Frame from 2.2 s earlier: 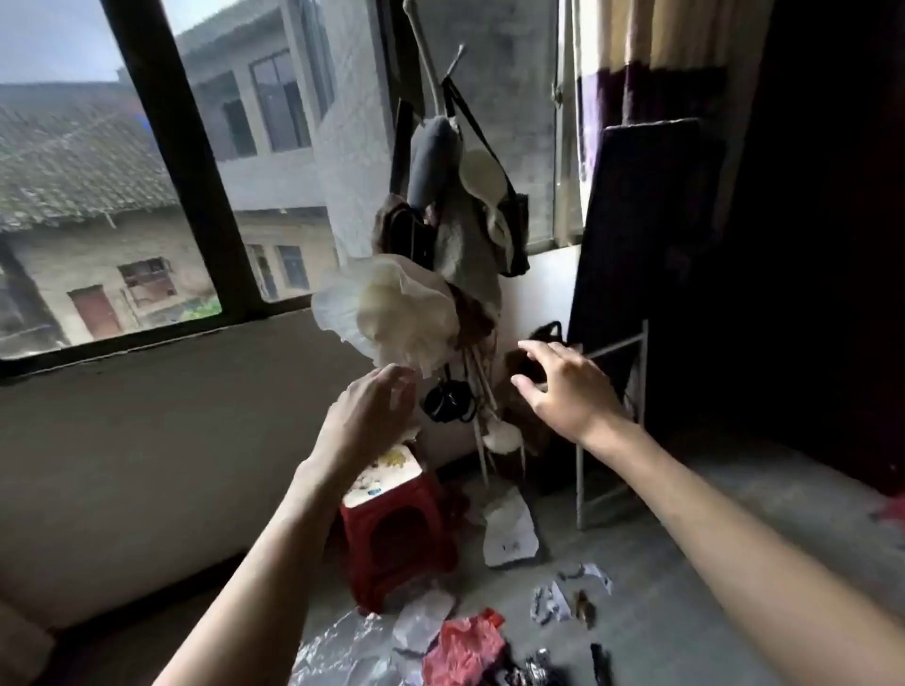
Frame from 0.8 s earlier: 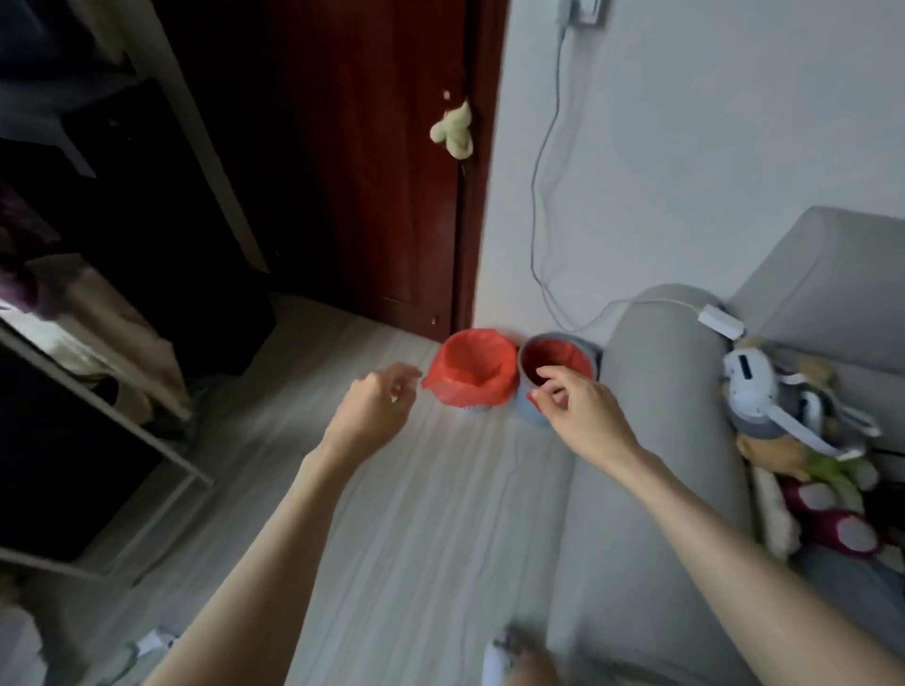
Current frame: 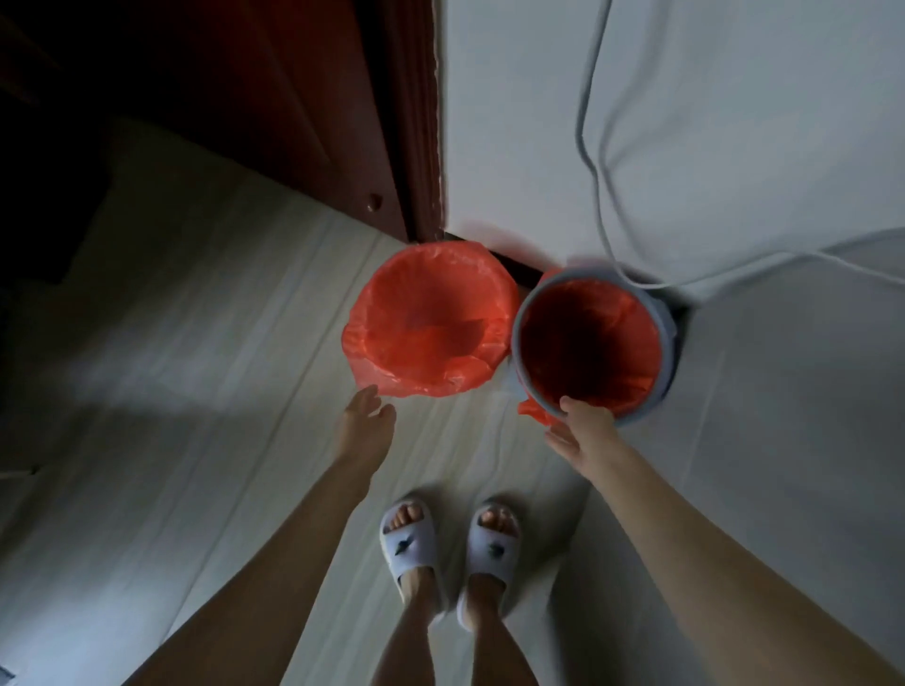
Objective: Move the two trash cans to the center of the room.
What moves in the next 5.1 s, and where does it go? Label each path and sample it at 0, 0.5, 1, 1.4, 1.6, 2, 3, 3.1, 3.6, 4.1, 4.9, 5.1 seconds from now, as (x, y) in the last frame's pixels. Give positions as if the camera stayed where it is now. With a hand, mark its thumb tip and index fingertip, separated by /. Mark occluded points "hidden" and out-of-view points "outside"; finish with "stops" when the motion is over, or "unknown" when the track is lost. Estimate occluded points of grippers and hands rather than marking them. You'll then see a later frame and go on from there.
red-lined mesh trash can: (431, 320) (433, 310) (414, 330) (283, 347) (119, 419) outside hidden hidden hidden hidden hidden hidden
gray trash can with red liner: (593, 347) (590, 344) (567, 341) (502, 307) (419, 311) outside hidden hidden hidden hidden outside outside
left hand: (388, 408)/(377, 386) (409, 375)/(386, 361) (393, 392)/(386, 388) (261, 457)/(251, 455) (115, 579)/(102, 581) outside unknown
right hand: (552, 404)/(544, 402) (548, 397)/(541, 390) (537, 404)/(532, 397) (491, 404)/(468, 391) (429, 442)/(408, 426) outside unknown

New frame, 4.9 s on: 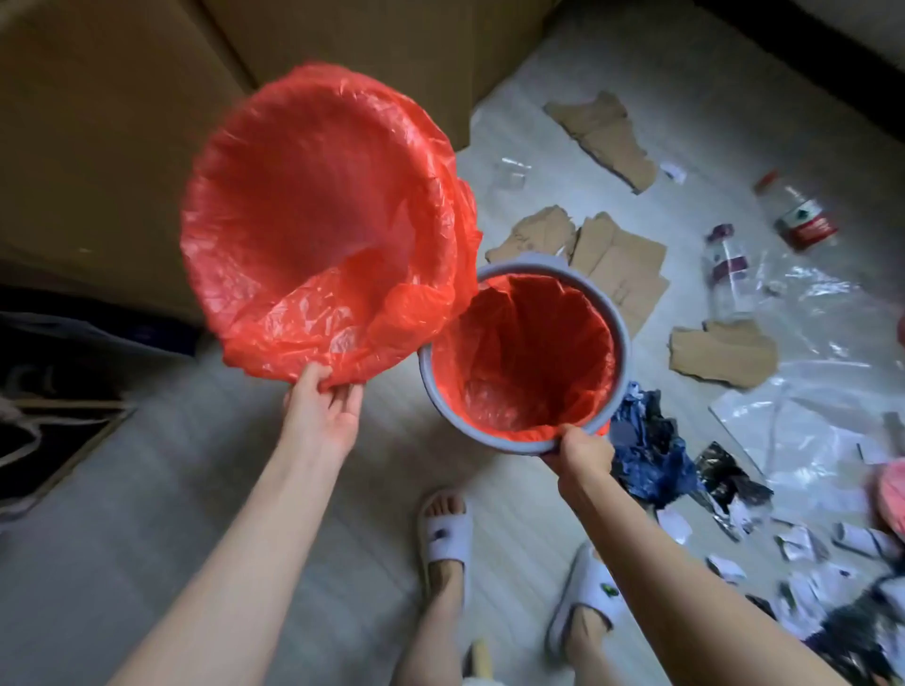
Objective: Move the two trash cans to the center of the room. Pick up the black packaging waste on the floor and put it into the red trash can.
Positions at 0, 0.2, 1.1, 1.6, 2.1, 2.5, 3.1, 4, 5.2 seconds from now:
red-lined mesh trash can: (330, 226) (293, 254) (514, 187) (813, 414) (711, 583) (707, 537) (752, 441) stops
gray trash can with red liner: (523, 356) (464, 376) (416, 370) stops
left hand: (333, 367)/(330, 361) (317, 375)/(317, 370) (485, 322)/(462, 298) (750, 476)/(758, 459) (672, 582)/(682, 578) (670, 535)/(675, 517) (719, 421)/(727, 417) outside (748, 607)/(747, 589)
right hand: (554, 436)/(557, 432) (497, 432)/(498, 432) (680, 266)/(654, 276) outside outside/(844, 680) (819, 634)/(812, 628) (837, 525)/(831, 524) outside (768, 631)/(774, 625)

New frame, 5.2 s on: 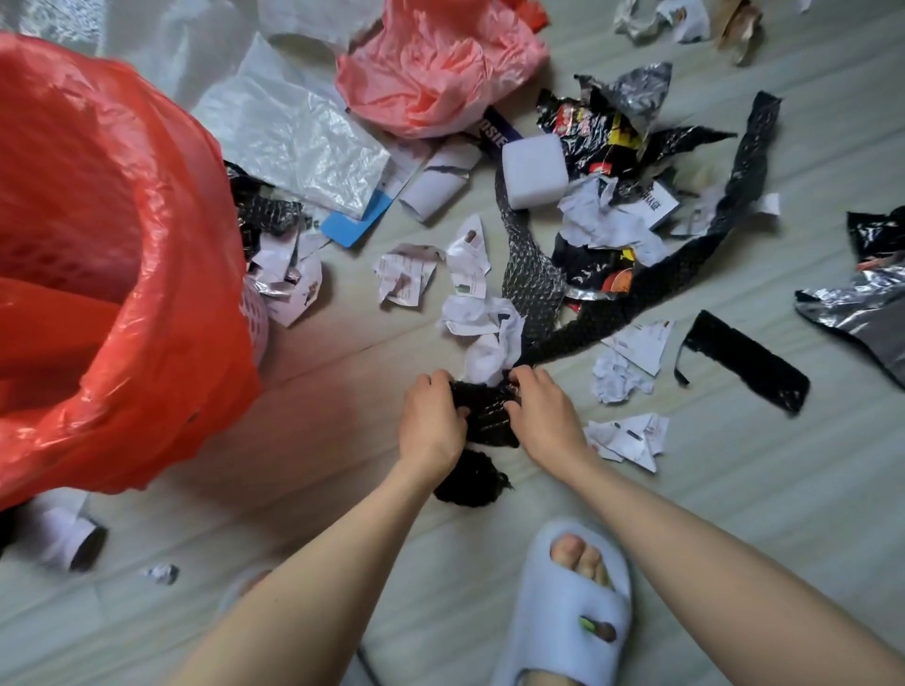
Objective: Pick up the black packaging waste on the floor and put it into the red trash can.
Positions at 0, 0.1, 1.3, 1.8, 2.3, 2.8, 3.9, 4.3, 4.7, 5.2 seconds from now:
small black bubble wrap piece: (485, 412) (474, 413) (428, 346) (417, 350) (423, 351) (423, 347) outside outside stops
tapered black bubble wrap piece: (532, 280) (532, 280) (532, 280) (532, 280) (532, 280) (512, 263) outside (105, 317) (210, 327) outside
crumpled white paper scraps: (484, 334) (484, 334) (453, 318) (455, 328) (450, 333) (467, 307) hidden outside stops
left hand: (465, 405)/(447, 387) (443, 403)/(442, 394) (393, 318)/(416, 299) (385, 330)/(411, 241) (382, 328)/(420, 282) (394, 325)/(411, 305) outside outside (174, 306)/(148, 253) outside
right hand: (509, 394)/(512, 374) (521, 374)/(520, 366) (470, 339)/(449, 279) (478, 326)/(478, 322) (464, 359)/(443, 306) (486, 302)/(479, 303) outside outside (242, 346)/(243, 291) outside

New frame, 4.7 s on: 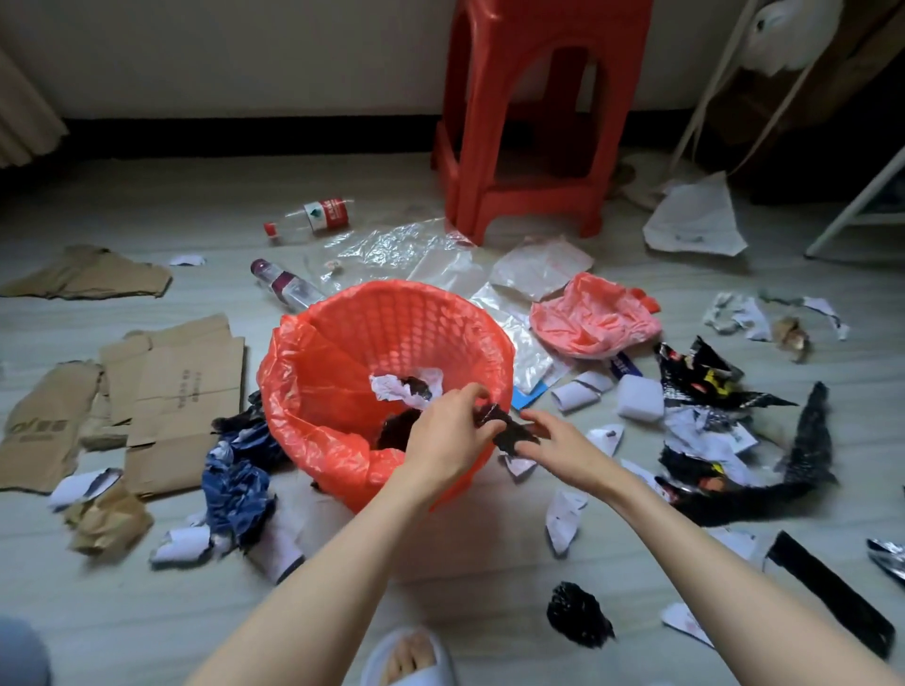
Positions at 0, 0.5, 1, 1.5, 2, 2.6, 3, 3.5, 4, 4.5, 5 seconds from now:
tapered black bubble wrap piece: (509, 431) (407, 352) (421, 415) (402, 417) stops
crumpled black plastic ball: (578, 614) (578, 614) (578, 614) (578, 614) (568, 598) (589, 452) (595, 475) (606, 458) (581, 354) (416, 405) hidden
folded white paper scrap: (564, 519) (564, 519) (564, 519) (564, 519) (568, 508) (563, 522) (535, 479) (556, 464) (497, 314) (439, 348) (393, 375)
left hand: (502, 417)/(488, 390) (359, 342)/(356, 332) (403, 395)/(411, 386) (566, 370)/(590, 359) (565, 518)/(563, 482) (559, 504)/(559, 498) (527, 465)/(525, 461) (545, 463)/(548, 438) (479, 315)/(478, 308) (387, 376)/(381, 353) (360, 427)/(340, 410)
right hand: (514, 446)/(508, 418) (473, 350)/(473, 315) (472, 374)/(468, 339) (605, 458)/(604, 422) (572, 598)/(576, 552) (593, 439)/(600, 439) (613, 464)/(604, 457) (618, 448)/(616, 434) (593, 333)/(591, 309) (438, 357)/(435, 326) (446, 377)/(449, 327)

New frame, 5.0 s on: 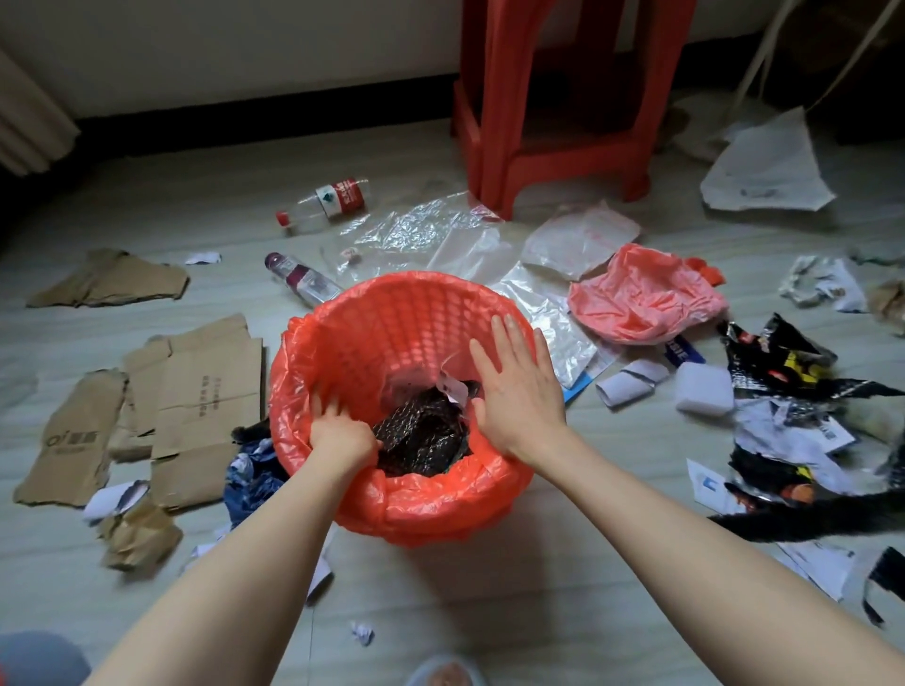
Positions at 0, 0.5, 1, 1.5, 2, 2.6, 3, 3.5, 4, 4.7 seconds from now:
short black plastic strip: (888, 573) (888, 573) (888, 573) outside (877, 599) (857, 491) (859, 513) (861, 544) (767, 583) (844, 585)
long black bubble wrap strip: (834, 515) (834, 515) (834, 515) (834, 515) (834, 515) (836, 498) (837, 496) (813, 546) (770, 551) (864, 565)
bunch of torn white paper: (820, 566) (820, 566) (820, 566) (826, 567) (821, 621) (773, 531) (774, 518) (721, 496) (712, 512) (774, 476)
left hand: (379, 439)/(359, 419) (453, 328)/(469, 286) (753, 527)/(751, 473) (827, 677)/(862, 578) (798, 622)/(811, 596) (749, 514)/(767, 507) (750, 498)/(766, 491) (699, 498)/(704, 492) (697, 515)/(685, 509) (751, 462)/(777, 457)
right hand: (471, 385)/(473, 325) (576, 364)/(593, 322) (903, 557)/outside (867, 599)/outside outside (864, 493)/(860, 483) (862, 519)/(885, 474) (847, 567)/(855, 569) (795, 600)/(807, 587) (864, 606)/(884, 602)

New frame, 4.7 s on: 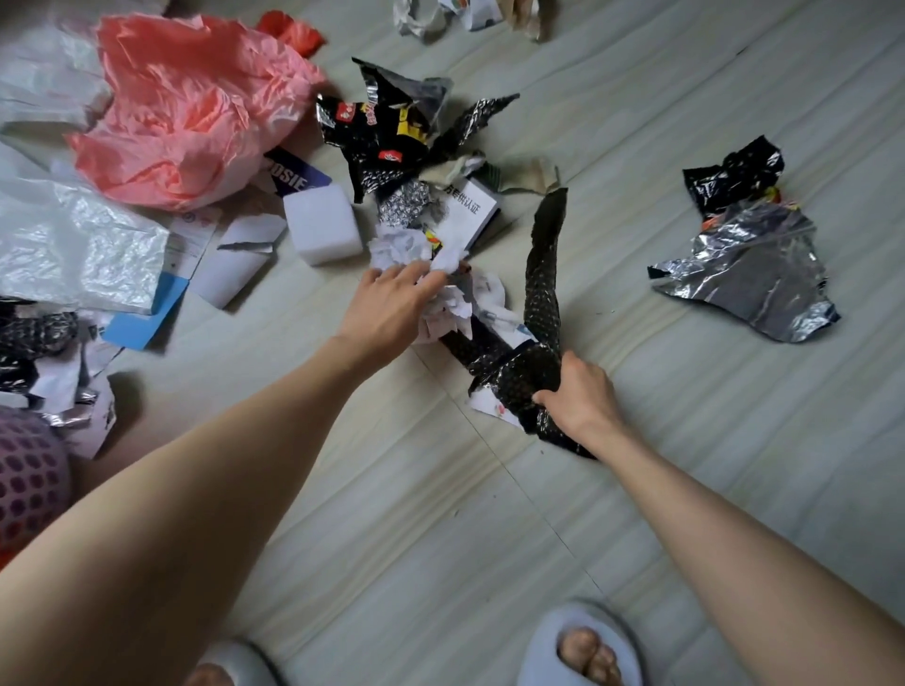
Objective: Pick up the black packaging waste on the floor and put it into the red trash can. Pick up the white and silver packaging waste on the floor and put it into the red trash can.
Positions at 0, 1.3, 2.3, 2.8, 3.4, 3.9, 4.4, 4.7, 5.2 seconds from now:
long black bubble wrap strip: (537, 347) outside outside outside outside outside hidden hidden hidden
bunch of torn white paper: (436, 297) hidden outside outside outside outside hidden hidden hidden
silver and black foil wrapper: (747, 255) (747, 255) (747, 255) (747, 255) (747, 255) (747, 255) (747, 255) (773, 263) (623, 313)

